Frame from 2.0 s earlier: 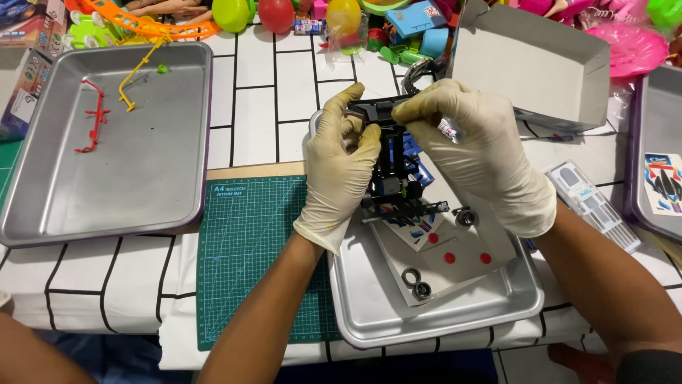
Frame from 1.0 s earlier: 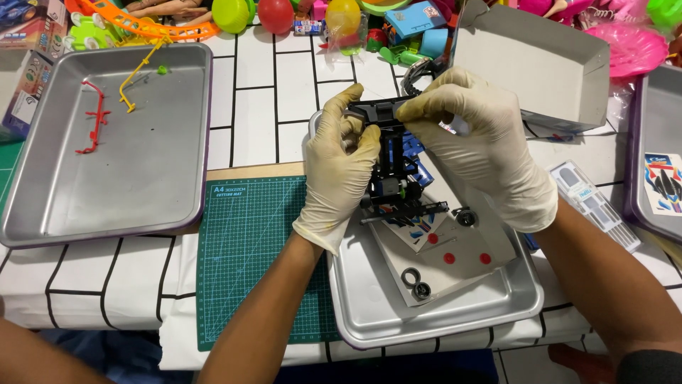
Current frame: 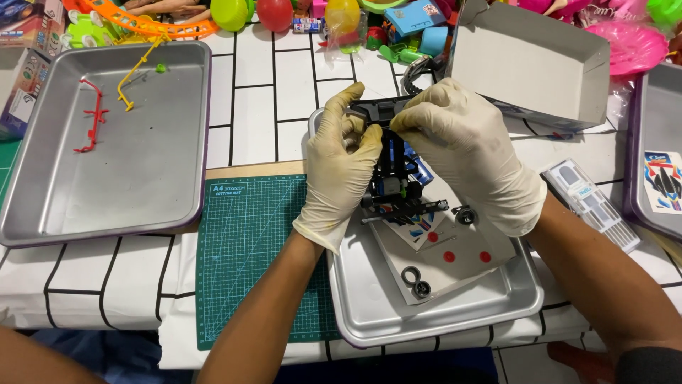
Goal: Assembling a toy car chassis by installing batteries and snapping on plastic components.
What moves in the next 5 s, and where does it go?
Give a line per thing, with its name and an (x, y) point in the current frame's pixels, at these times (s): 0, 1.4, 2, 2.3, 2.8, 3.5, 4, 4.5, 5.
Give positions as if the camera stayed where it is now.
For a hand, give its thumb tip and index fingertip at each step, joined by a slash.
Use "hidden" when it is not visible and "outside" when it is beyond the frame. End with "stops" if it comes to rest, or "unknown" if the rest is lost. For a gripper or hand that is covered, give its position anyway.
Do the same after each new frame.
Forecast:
left hand: (372, 129)/(362, 89) (372, 128)/(363, 92) (375, 126)/(365, 91) (375, 128)/(366, 90) (383, 123)/(387, 118) (383, 124)/(374, 114) (385, 126)/(379, 122) (385, 123)/(377, 115) (386, 126)/(380, 123)
right hand: (397, 121)/(398, 121) (416, 110)/(414, 105) (397, 137)/(399, 78) (395, 133)/(397, 88) (394, 133)/(394, 92) (399, 127)/(400, 85) (395, 130)/(396, 95) (400, 128)/(396, 91) (391, 131)/(391, 95)

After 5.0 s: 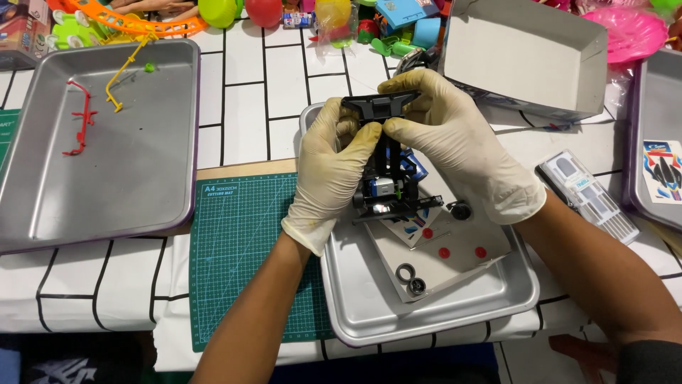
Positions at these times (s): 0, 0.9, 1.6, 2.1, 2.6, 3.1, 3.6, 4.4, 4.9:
small black plastic clip: (429, 203) (429, 203) (429, 203) (429, 203) (430, 201) (429, 201) (432, 199) (441, 159) (436, 149)
right hand: (382, 127)/(381, 90) (388, 128)/(385, 90) (432, 143)/(425, 131) (435, 164)/(437, 152) (427, 199)/(426, 194) (423, 197)/(424, 197) (420, 215)/(426, 203) (425, 170)/(431, 143) (436, 152)/(440, 128)

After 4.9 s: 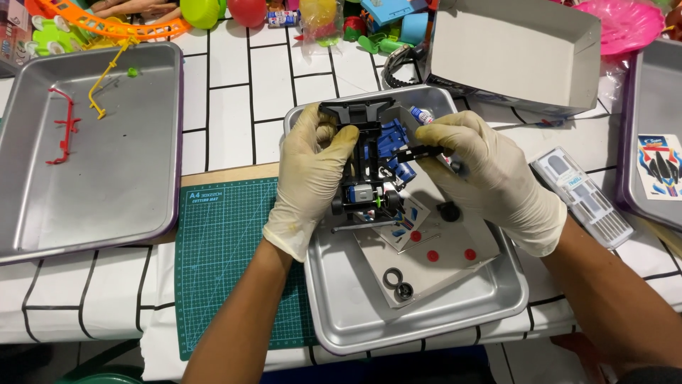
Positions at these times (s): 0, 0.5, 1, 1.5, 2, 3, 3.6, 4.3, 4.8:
black toy car chassis: (364, 163) (365, 164) (369, 172) (376, 174) (374, 172) (375, 166) stops
small black plastic clip: (419, 153) (418, 140) (415, 133) (422, 130) (369, 123) (373, 117) (377, 116) (374, 118) (375, 105)
left hand: (355, 126)/(350, 117) (355, 126)/(346, 127) (364, 132)/(352, 133) (371, 136)/(360, 137) (367, 138)/(363, 127) (370, 141)/(372, 114) (364, 138)/(370, 137) (359, 142)/(370, 140) (359, 141)/(370, 141)
right hand: (421, 155)/(423, 131) (419, 156)/(431, 119) (421, 151)/(436, 134) (430, 148)/(448, 131) (392, 111)/(377, 121) (383, 128)/(373, 97) (386, 125)/(375, 92) (379, 133)/(372, 93) (390, 119)/(393, 96)

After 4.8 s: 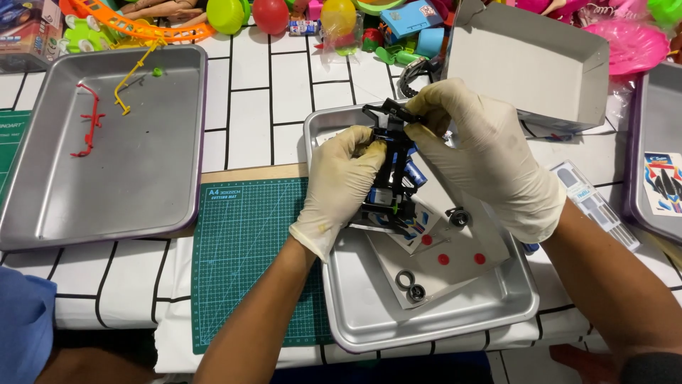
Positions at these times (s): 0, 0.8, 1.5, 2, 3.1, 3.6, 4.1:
black toy car chassis: (390, 169) (389, 168) (388, 168) (388, 168) (393, 171) (397, 177) (399, 179)
small black plastic clip: (400, 112) (383, 128) (382, 130) (379, 129) (391, 135) (397, 141) (398, 143)
left hand: (379, 146)/(389, 147) (380, 142)/(386, 146) (376, 143)/(381, 149) (377, 143)/(387, 140) (381, 149)/(390, 150) (388, 154)/(394, 150) (390, 157)/(397, 154)
right hand: (411, 126)/(417, 104) (402, 128)/(397, 122) (402, 127)/(397, 129) (400, 127)/(398, 129) (391, 140)/(404, 119) (389, 149)/(388, 134) (393, 147)/(389, 136)

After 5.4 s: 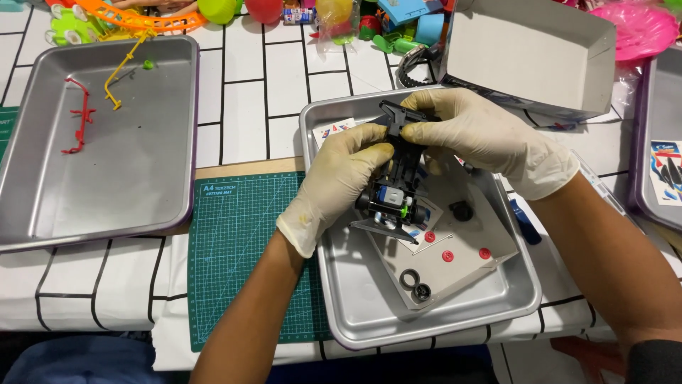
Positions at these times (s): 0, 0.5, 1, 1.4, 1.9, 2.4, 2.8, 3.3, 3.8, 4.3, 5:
black toy car chassis: (399, 172) (394, 173) (392, 172) (390, 168) (389, 167) (384, 163) stops
left hand: (399, 153)/(407, 141) (387, 125)/(399, 139) (385, 120)/(393, 142) (374, 119)/(384, 141) (367, 120)/(376, 140) (369, 115)/(369, 137) (362, 115)/(375, 109) (355, 113)/(375, 114) (360, 110)/(381, 113) (363, 114)/(358, 140) (370, 114)/(359, 143)
right hand: (396, 133)/(398, 128) (389, 136)/(389, 131) (387, 128)/(385, 125) (406, 122)/(396, 112) (404, 129)/(401, 117) (403, 142)/(402, 115) (403, 123)/(404, 111) (396, 125)/(399, 110) (397, 127)/(399, 111) (398, 127)/(397, 117) (398, 126)/(398, 118)

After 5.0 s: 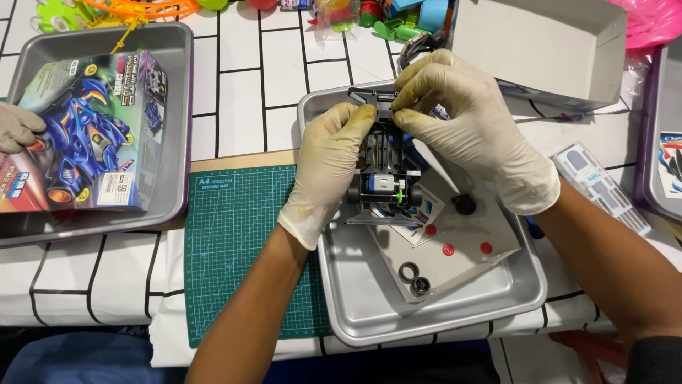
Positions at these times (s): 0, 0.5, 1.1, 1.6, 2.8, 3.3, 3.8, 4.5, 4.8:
black toy car chassis: (384, 157) (384, 157) (389, 159) (390, 160) (390, 157) (394, 159) (392, 148) (343, 96) (326, 91)
left hand: (371, 105)/(360, 135) (372, 108)/(365, 135) (377, 109)/(376, 131) (381, 112)/(375, 134) (379, 130)/(374, 109) (383, 136)/(381, 121) (382, 133)/(378, 101) (336, 103)/(324, 71) (323, 101)/(304, 64)
right hand: (401, 117)/(400, 108) (398, 115)/(393, 90) (400, 118)/(397, 93) (404, 135)/(396, 96) (411, 117)/(396, 90) (410, 120)/(395, 93) (407, 106)/(402, 82) (435, 165)/(432, 153) (494, 126)/(487, 116)

